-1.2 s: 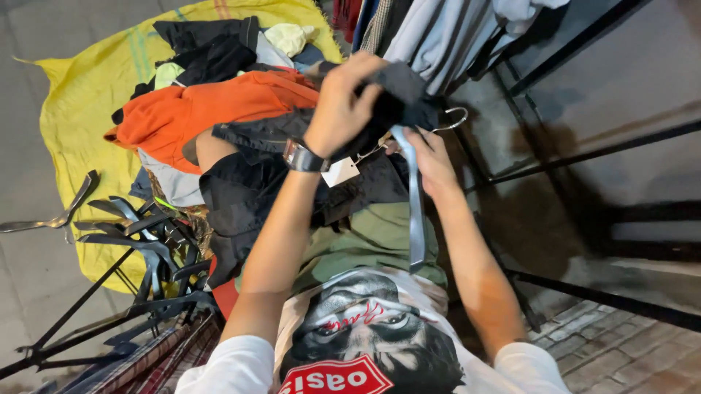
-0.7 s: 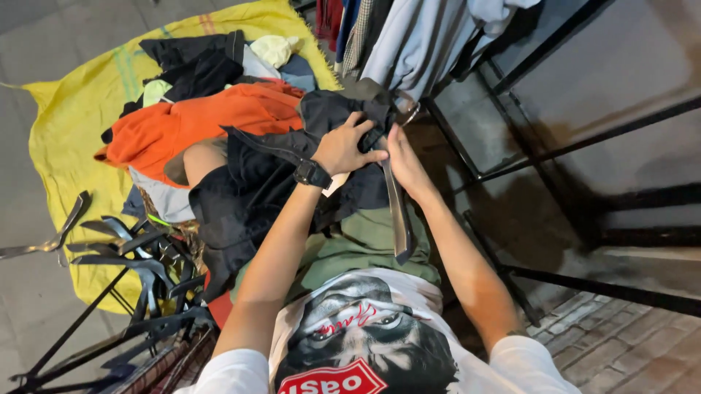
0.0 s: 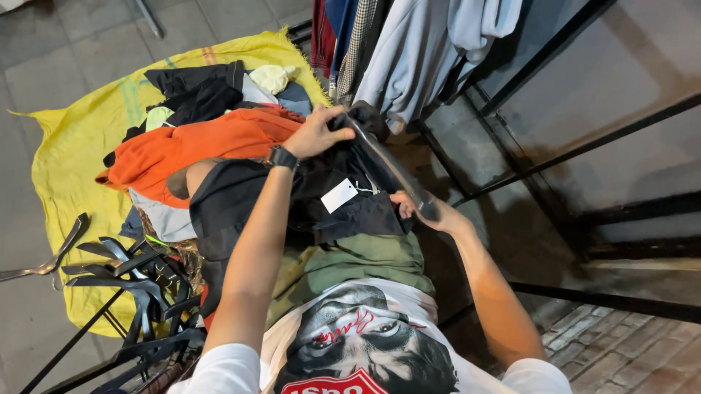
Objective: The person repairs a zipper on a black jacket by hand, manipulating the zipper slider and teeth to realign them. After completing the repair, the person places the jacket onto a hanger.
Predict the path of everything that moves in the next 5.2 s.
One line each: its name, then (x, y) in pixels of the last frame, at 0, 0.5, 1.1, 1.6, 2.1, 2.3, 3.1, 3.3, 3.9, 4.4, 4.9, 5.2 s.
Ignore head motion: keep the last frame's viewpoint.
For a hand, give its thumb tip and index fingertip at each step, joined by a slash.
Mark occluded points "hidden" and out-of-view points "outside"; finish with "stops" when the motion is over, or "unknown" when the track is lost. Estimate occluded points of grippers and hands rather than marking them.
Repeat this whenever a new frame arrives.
black jacket with tan panels: (318, 181) (312, 183) (321, 211) (330, 219) (339, 220) (302, 197) (301, 243) (295, 241) (344, 230) (354, 203) (347, 166) (353, 176)
dark plastic hanger with metal hook: (367, 140) (359, 128) (352, 125) (357, 127) (374, 132) (379, 129) (364, 157) (355, 164) (383, 168) (382, 154) (415, 158) (421, 153)
left hand: (360, 137)/(354, 117) (343, 118)/(350, 101) (337, 107)/(340, 83) (345, 115)/(346, 88) (364, 121)/(363, 97) (388, 195)/(372, 164) (383, 259)/(393, 250) (387, 244)/(399, 242) (374, 198)/(357, 168) (364, 173)/(349, 136) (422, 199)/(433, 183) (326, 101)/(302, 59)
right hand: (416, 212)/(393, 207) (417, 191)/(418, 193) (442, 207)/(443, 216) (420, 214)/(407, 210) (388, 170)/(385, 178) (399, 167)/(392, 171) (366, 177)/(368, 200) (346, 195)/(345, 204) (413, 226)/(397, 215) (375, 154)/(408, 141) (383, 158)/(387, 144) (403, 155)/(401, 147)

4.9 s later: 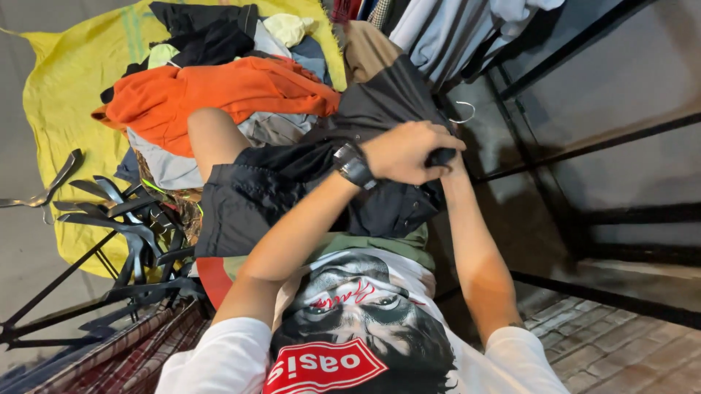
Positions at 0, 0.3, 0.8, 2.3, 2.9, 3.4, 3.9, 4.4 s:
black jacket with tan panels: (367, 126) (372, 138) (383, 121) (399, 163) (393, 149) (384, 146) (379, 149) (371, 142)
dark plastic hanger with metal hook: (438, 128) (447, 123) (432, 117) (443, 147) (438, 151) stops
left hand: (444, 170)/(459, 154) (354, 51)/outside (397, 177)/(395, 149) (390, 150)/(414, 113) (381, 164)/(391, 153) (383, 190)/(381, 186) (371, 163)/(376, 160) (370, 173)/(371, 167)
right hand: (405, 124)/(411, 110) (427, 122)/(427, 113) (428, 109)/(427, 108) (415, 149)/(446, 137) (425, 166)/(417, 158) (427, 115)/(422, 116) (389, 141)/(380, 138) (382, 164)/(369, 154)

